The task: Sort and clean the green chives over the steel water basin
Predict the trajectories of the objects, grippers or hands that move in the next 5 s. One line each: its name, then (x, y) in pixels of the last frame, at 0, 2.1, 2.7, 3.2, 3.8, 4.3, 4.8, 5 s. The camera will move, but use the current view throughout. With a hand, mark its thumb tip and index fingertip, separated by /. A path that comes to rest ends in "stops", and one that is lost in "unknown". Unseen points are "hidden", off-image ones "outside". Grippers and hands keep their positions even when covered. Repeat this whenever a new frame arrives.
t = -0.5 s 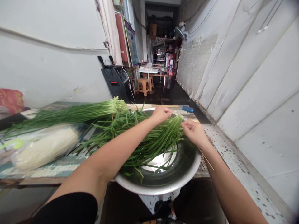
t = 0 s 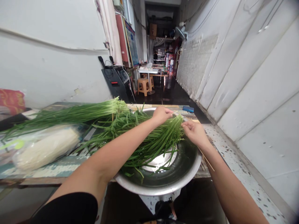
bunch of green chives on a bamboo skewer: (164, 136) (183, 121) (180, 129) (173, 139) (171, 136) stops
left hand: (172, 116)/(173, 113) (130, 105)/(127, 108) (200, 116)/(195, 109) (181, 115)/(182, 119) (169, 116)/(171, 116) (170, 114)/(172, 114) stops
right hand: (183, 126)/(181, 128) (203, 105)/(199, 106) (208, 118)/(201, 118) (191, 129)/(191, 136) (184, 125)/(183, 130) (183, 126)/(181, 132) stops

